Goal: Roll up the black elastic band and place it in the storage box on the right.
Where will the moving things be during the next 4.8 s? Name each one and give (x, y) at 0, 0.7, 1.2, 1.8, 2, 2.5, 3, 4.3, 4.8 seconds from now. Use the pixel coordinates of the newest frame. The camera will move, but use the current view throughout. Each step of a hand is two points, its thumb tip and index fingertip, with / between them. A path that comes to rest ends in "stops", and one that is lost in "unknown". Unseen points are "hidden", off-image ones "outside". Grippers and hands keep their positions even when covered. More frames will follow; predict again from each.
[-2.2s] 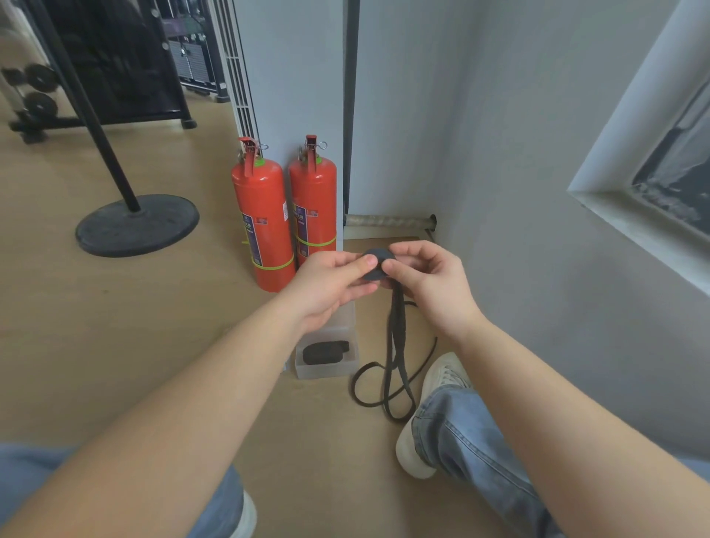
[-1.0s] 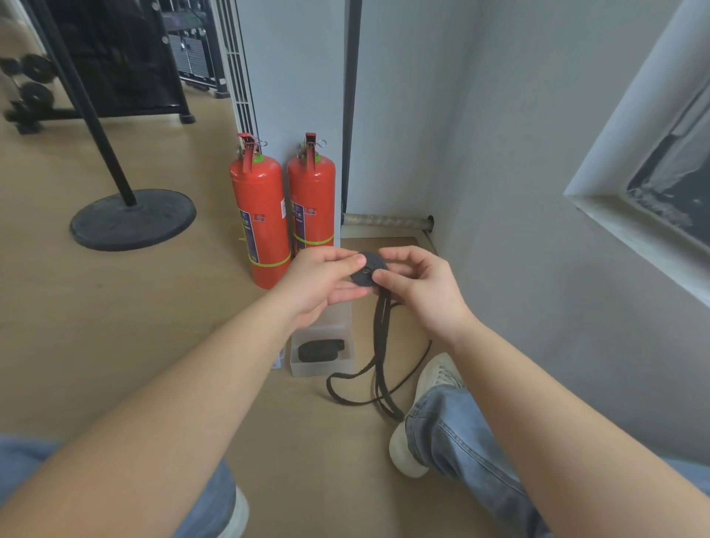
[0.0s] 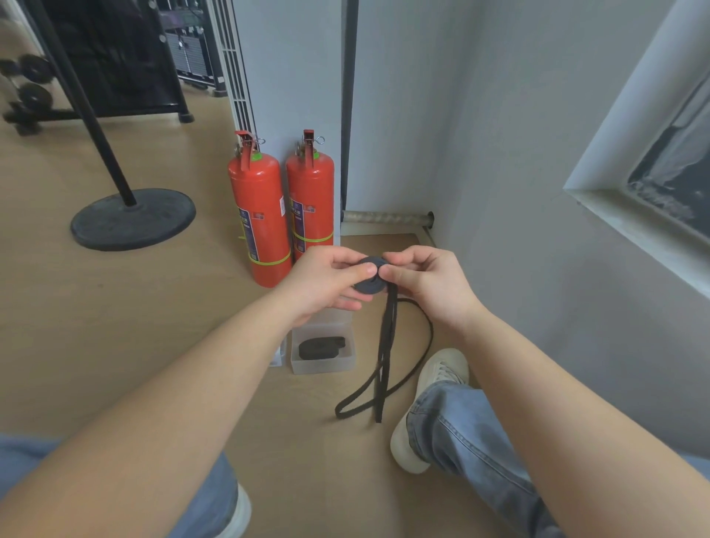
right hand: (383, 272)/(385, 262) (384, 265)/(385, 256) (380, 272)/(376, 260) (377, 273)/(381, 261) (386, 275)/(382, 264) (387, 277)/(381, 266) (381, 281)/(375, 267) (391, 285)/(386, 273) (388, 284)/(386, 272)

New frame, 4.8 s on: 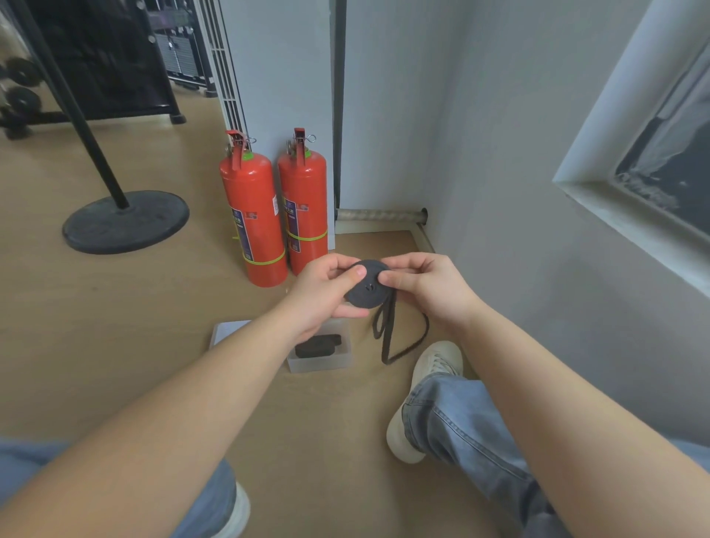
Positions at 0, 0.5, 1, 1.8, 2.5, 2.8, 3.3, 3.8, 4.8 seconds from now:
black elastic band: (368, 284) (362, 283) (365, 292) (354, 279) (356, 293) (358, 300) (356, 295) (355, 286) (354, 277)
left hand: (361, 270)/(364, 269) (355, 269)/(358, 266) (364, 274)/(363, 268) (351, 263)/(355, 262) (359, 279)/(363, 274) (362, 295)/(362, 286) (362, 279)/(361, 268) (356, 265)/(357, 264) (350, 257)/(356, 260)
right hand: (380, 280)/(378, 268) (384, 280)/(381, 268) (384, 277)/(376, 279) (376, 283)/(369, 270) (373, 287)/(365, 280) (371, 293)/(364, 282) (373, 292)/(368, 285) (380, 276)/(377, 269) (380, 273)/(373, 264)

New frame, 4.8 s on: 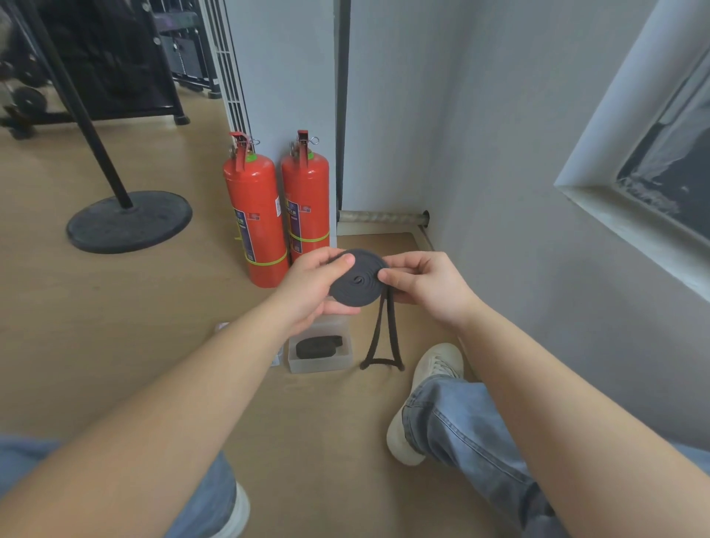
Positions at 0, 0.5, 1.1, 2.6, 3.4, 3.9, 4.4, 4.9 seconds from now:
black elastic band: (356, 278) (353, 279) (358, 283) (357, 300) (359, 287) (354, 288) (354, 290) (357, 300)
left hand: (352, 259)/(358, 261) (356, 259)/(361, 259) (350, 265)/(356, 262) (365, 274)/(369, 268) (358, 261)/(365, 261) (359, 262)/(364, 261) (359, 263)/(361, 263) (366, 271)/(367, 267)
right hand: (382, 275)/(374, 265) (376, 282)/(371, 275) (382, 274)/(376, 264) (375, 289)/(369, 288) (379, 277)/(372, 270) (377, 275)/(369, 270) (374, 273)/(377, 266) (376, 281)/(380, 278)

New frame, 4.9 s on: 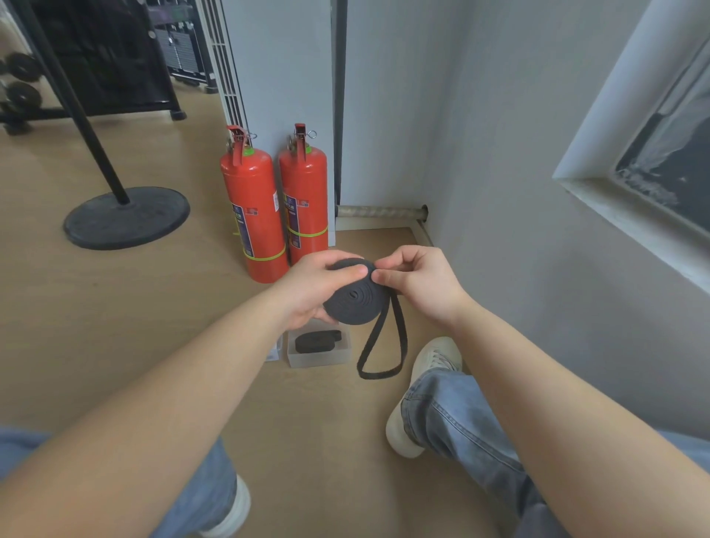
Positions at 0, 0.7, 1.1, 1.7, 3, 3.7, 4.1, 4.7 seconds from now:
black elastic band: (355, 293) (352, 291) (352, 292) (353, 289) (350, 302) (329, 281) (314, 278) (325, 282)
left hand: (364, 264)/(365, 260) (364, 261)/(366, 257) (356, 260)/(358, 260) (355, 256)/(360, 258) (360, 268)/(358, 274) (326, 237)/(330, 244) (305, 235)/(309, 245) (321, 237)/(324, 243)
right hand: (375, 274)/(378, 270) (369, 268)/(372, 261) (375, 272)/(379, 270) (378, 270)/(383, 269) (372, 284)/(359, 266) (380, 302)/(367, 283) (390, 318)/(379, 302) (396, 306)/(398, 296)

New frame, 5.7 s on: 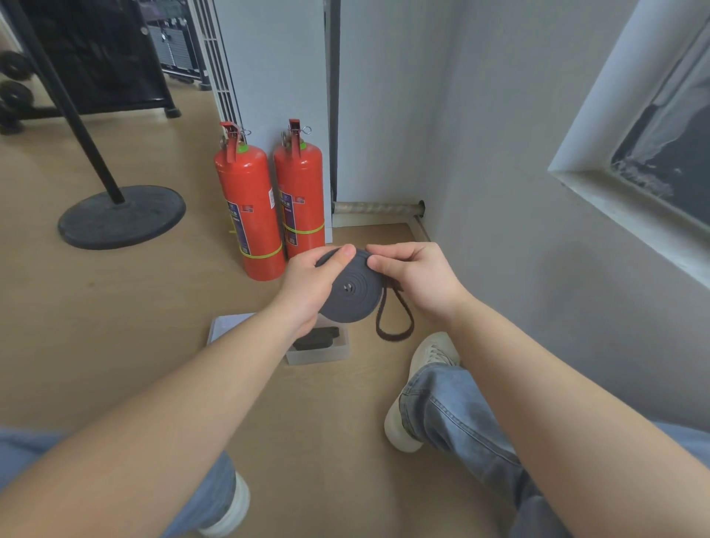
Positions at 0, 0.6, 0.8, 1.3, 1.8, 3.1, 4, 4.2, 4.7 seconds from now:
black elastic band: (349, 286) (350, 289) (349, 297) (348, 295) (341, 290) (342, 293) (339, 301) (340, 297) (337, 291)
left hand: (351, 243)/(357, 245) (353, 245)/(360, 251) (359, 255)/(363, 265) (356, 251)/(359, 259) (346, 248)/(348, 252) (349, 251)/(351, 255) (356, 254)/(356, 265) (353, 248)/(353, 265) (338, 242)/(340, 255)
right hand: (368, 259)/(364, 246) (369, 264)/(371, 254) (366, 269)/(366, 259) (370, 272)/(373, 266) (366, 269)/(371, 265) (365, 264)/(367, 261) (364, 270)/(365, 268) stops

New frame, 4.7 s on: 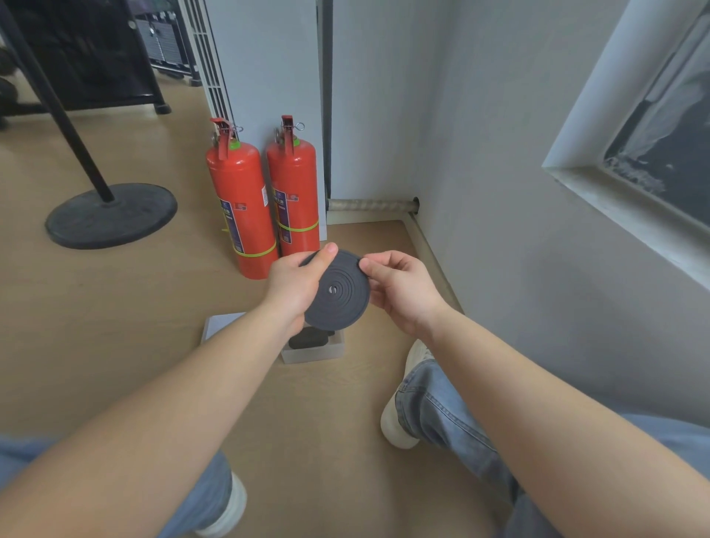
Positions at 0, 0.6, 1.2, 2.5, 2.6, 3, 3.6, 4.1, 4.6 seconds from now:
black elastic band: (333, 289) (320, 282) (310, 306) (314, 346) (314, 345) (312, 346) (313, 347) (315, 336) (314, 330)
left hand: (333, 240)/(336, 253) (311, 238)/(315, 251) (293, 306)/(293, 292) (315, 362)/(307, 334) (316, 363)/(307, 334) (315, 365)/(304, 335) (308, 358)/(301, 341) (310, 348)/(304, 339) (305, 339)/(304, 331)
right hand: (361, 264)/(363, 265) (342, 272)/(342, 258) (326, 303)/(330, 294) (313, 346)/(321, 345) (313, 356)/(319, 349) (310, 362)/(311, 343) (314, 360)/(327, 352) (322, 345)/(333, 332) (325, 298)/(346, 286)

